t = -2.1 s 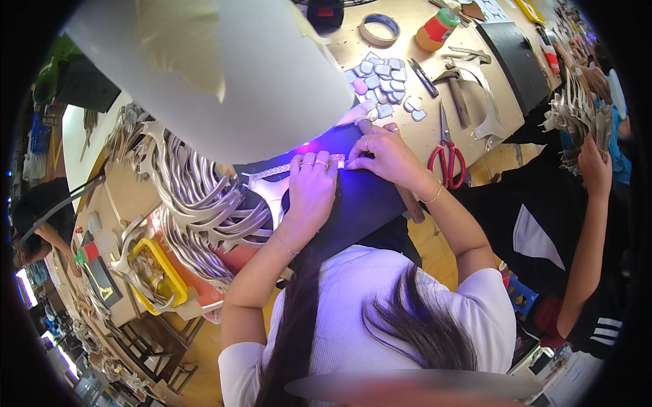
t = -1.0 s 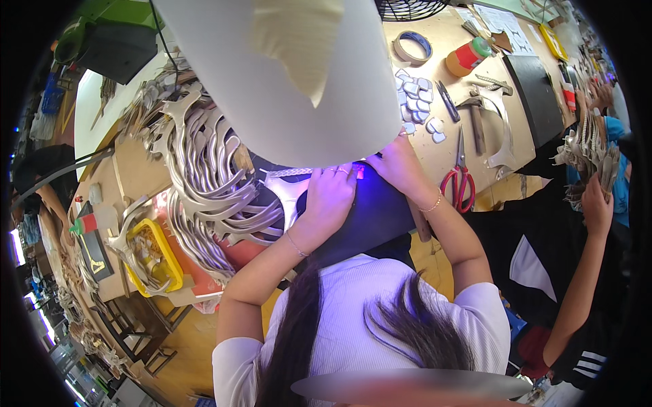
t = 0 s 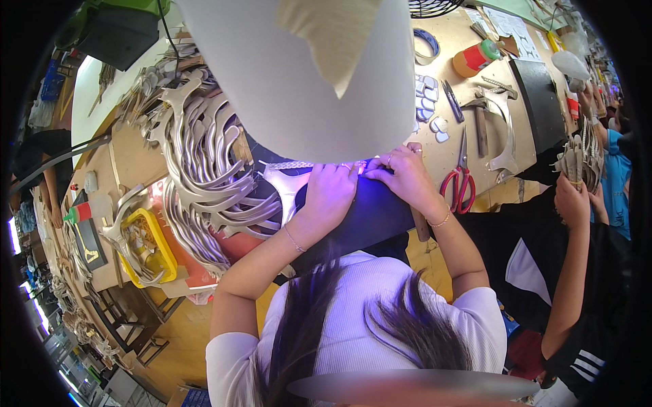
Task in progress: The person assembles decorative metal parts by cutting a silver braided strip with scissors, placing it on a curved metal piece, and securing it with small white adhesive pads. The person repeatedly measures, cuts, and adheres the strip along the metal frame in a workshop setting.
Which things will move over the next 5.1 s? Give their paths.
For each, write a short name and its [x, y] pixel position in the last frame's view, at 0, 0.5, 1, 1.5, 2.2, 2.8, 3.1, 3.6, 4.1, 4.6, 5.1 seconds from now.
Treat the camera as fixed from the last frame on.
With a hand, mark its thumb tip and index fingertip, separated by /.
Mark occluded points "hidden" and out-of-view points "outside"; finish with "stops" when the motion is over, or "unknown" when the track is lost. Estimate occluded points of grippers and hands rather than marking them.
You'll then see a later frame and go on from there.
hammer with light wooden handle: [419, 217] [419, 217] [419, 217] [419, 217] [419, 217] [413, 181] [423, 169] [403, 184] [399, 196] [400, 202] [406, 207]
right hand: [369, 175]/[373, 170] [369, 173]/[372, 166] [366, 169]/[371, 164] [366, 166]/[371, 160] [375, 177]/[370, 169] [391, 144]/[397, 123] [413, 153]/[415, 140] [385, 166]/[385, 144] [379, 175]/[380, 147] [381, 182]/[379, 153] [382, 192]/[378, 165]

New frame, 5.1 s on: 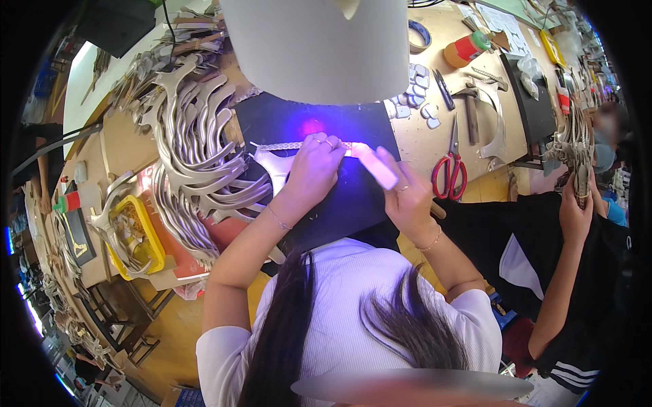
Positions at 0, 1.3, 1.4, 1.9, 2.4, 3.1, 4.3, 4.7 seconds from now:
curved silver Y-shaped piece with braided strip: [278, 166] [276, 165] [276, 165] [272, 163] [271, 165] [512, 114] [497, 99] [497, 99]
hammer with light wooden handle: [399, 183] [396, 175] [397, 178] [446, 171] [444, 165] stops
left hand: [334, 158]/[343, 149] [336, 158]/[342, 149] [337, 158]/[341, 149] [285, 184]/[263, 179] [281, 186]/[261, 171] [367, 184]/[367, 140] [330, 99]/[327, 71] [333, 101]/[327, 75]
right hand: [374, 174]/[371, 146] [370, 167]/[367, 138] [369, 170]/[365, 142] [423, 157]/[422, 135] [357, 205]/[357, 191] [499, 152]/[515, 129] [342, 186]/[336, 157] [343, 187]/[338, 159]

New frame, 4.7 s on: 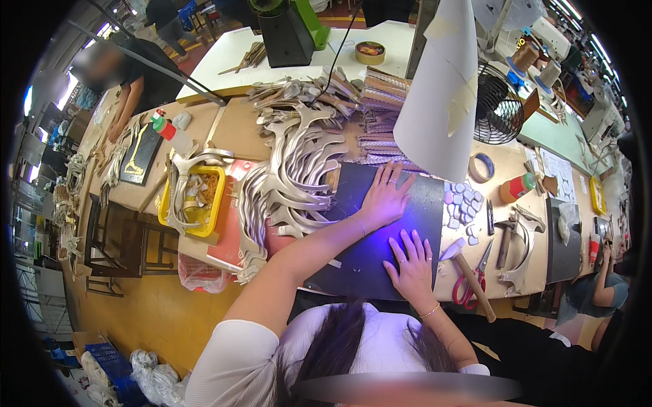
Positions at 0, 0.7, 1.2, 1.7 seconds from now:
left hand: [407, 197]/[411, 175] [409, 200]/[411, 178] [415, 209]/[416, 185] [394, 204]/[402, 180]
right hand: [386, 263]/[393, 239] [417, 286]/[421, 271] [423, 289]/[428, 273] [404, 285]/[413, 270]

